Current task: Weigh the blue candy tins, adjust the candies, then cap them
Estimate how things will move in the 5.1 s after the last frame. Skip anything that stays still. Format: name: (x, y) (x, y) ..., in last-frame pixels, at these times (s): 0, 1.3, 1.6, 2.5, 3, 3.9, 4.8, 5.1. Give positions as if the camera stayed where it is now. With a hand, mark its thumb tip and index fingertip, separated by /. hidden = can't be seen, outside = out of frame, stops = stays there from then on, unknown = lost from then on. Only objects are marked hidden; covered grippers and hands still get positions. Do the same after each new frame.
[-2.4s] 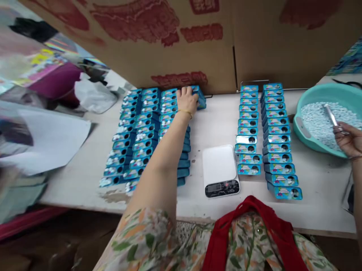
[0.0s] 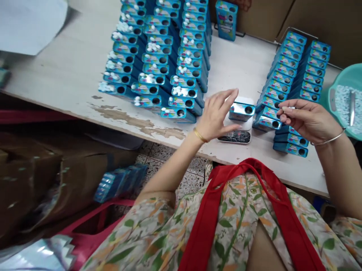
blue candy tin: (226, 20) (231, 35) (240, 99) (239, 111) (239, 111) (239, 114) (265, 149) (275, 153)
handful of white candies: hidden hidden (328, 149) (277, 141) (254, 104) (248, 131) (309, 146) (313, 159)
left hand: (242, 127)/(237, 97) (233, 38)/(231, 31) (241, 100)/(235, 96) (210, 136)/(208, 138) (211, 135)/(209, 133) (231, 120)/(236, 113) (254, 157)/(256, 139) (265, 154)/(267, 144)
right hand: (282, 110)/(281, 107) (332, 144)/(333, 141) (327, 146)/(327, 143) (266, 146)/(264, 140) (247, 109)/(246, 108) (251, 121)/(246, 121) (308, 139)/(302, 136) (316, 153)/(312, 149)

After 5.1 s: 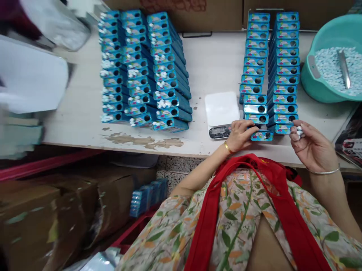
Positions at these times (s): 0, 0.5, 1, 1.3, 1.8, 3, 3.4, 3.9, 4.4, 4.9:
blue candy tin: (261, 135) (249, 127) stops
blue candy tin: (169, 125) (174, 122) (177, 122) (210, 108) (218, 102) (225, 103) (216, 102) (213, 103) (211, 106) (219, 99)
handful of white candies: (300, 132) (292, 126) (285, 127) (299, 121) (307, 118) (229, 123) (234, 118) (229, 117) (230, 118) (250, 111)
left hand: (258, 140)/(258, 129) (184, 120)/(169, 115) (178, 129)/(176, 131) (209, 116)/(204, 117) (213, 104)/(209, 95) (223, 109)/(220, 95) (214, 112)/(217, 105) (211, 115)/(213, 110) (210, 117)/(212, 110) (221, 107)/(213, 95)
right hand: (301, 125)/(296, 122) (293, 122)/(288, 118) (286, 121)/(281, 119) (296, 118)/(295, 113) (302, 118)/(302, 112) (230, 109)/(222, 115) (231, 109)/(230, 107) (227, 107)/(229, 109) (227, 107)/(223, 107) (248, 99)/(242, 103)

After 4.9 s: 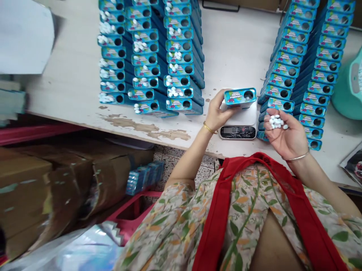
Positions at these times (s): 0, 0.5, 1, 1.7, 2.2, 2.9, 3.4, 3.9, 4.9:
blue candy tin: (240, 98) (237, 100) (237, 100) (237, 100) (237, 100) (237, 100) (237, 100) (237, 100) (239, 73)
handful of white candies: (277, 122) (281, 127) (278, 120) (259, 98) (256, 98) (277, 93) (319, 113) (347, 135) (325, 164)
left hand: (240, 108)/(233, 92) (213, 111)/(207, 95) (202, 119)/(200, 114) (207, 117)/(207, 113) (208, 118)/(207, 114) (207, 118)/(207, 114) (236, 54)/(241, 42) (260, 21)/(258, 27) (232, 78)/(240, 64)
right hand: (277, 108)/(269, 111) (280, 111)/(274, 117) (274, 105)/(269, 113) (244, 90)/(244, 93) (241, 91)/(241, 90) (267, 82)/(259, 86) (317, 97)/(306, 101) (347, 126)/(338, 123) (328, 153)/(318, 153)

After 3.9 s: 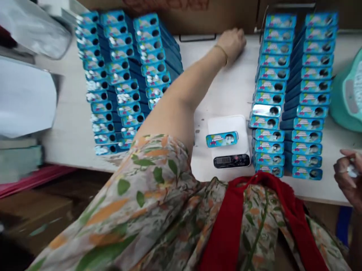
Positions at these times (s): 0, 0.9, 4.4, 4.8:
blue candy tin: (222, 139) (223, 108) (246, 44) (246, 44)
blue candy tin: (166, 154) (166, 154) (172, 154) (177, 147)
handful of white candies: (352, 171) (329, 206) hidden hidden
left hand: (240, 46)/(239, 50) (217, 114)/(222, 100) (176, 155)/(173, 145) (178, 149)/(175, 142)
right hand: (350, 160)/(339, 154) (331, 194)/(320, 192) (294, 184)/(290, 180) (238, 175)/(254, 153)

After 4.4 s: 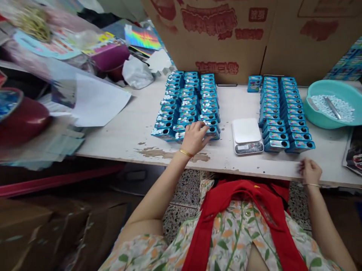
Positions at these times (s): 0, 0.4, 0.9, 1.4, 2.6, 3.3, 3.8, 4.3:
blue candy tin: (212, 132) (212, 132) (216, 131) (249, 125) (248, 133) stops
white digital scale: (247, 135) (247, 136) (243, 134) (246, 144) stops
left hand: (211, 136)/(210, 130) (211, 136)/(209, 131) (214, 135)/(212, 135) (248, 127)/(248, 126) (236, 117)/(239, 116) (238, 126)/(238, 121) (233, 129)/(233, 124) (229, 138)/(230, 136)
right hand: (298, 158)/(295, 165) (254, 157)/(263, 146) (248, 155)/(258, 145) (252, 158)/(256, 151) unknown

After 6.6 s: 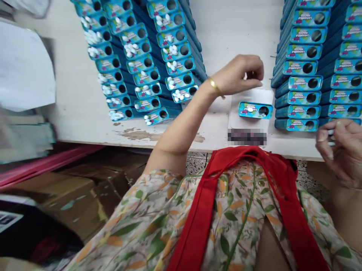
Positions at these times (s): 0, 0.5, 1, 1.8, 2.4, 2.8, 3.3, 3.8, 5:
blue candy tin: (255, 111) (255, 111) (255, 111) (260, 74) outside outside stops
blue candy tin: (186, 94) (186, 94) (186, 94) (186, 94) (186, 94) (198, 93) (260, 105) (254, 105) (259, 106)
handful of white candies: (331, 136) (286, 150) (282, 158) hidden hidden hidden (276, 156) (276, 154) (241, 122)
left hand: (262, 87)/(260, 87) (248, 104)/(248, 96) (226, 109)/(229, 100) (257, 81)/(261, 66) outside (201, 99)/(195, 96) (257, 108)/(256, 106) (219, 106)/(217, 98) (247, 112)/(251, 106)
right hand: (331, 126)/(326, 128) (284, 147)/(278, 143) (278, 151)/(276, 151) (274, 148)/(271, 152) (279, 147)/(275, 150) (270, 149)/(266, 149) (273, 155)/(269, 152) (269, 155)/(267, 151) (245, 115)/(240, 113)

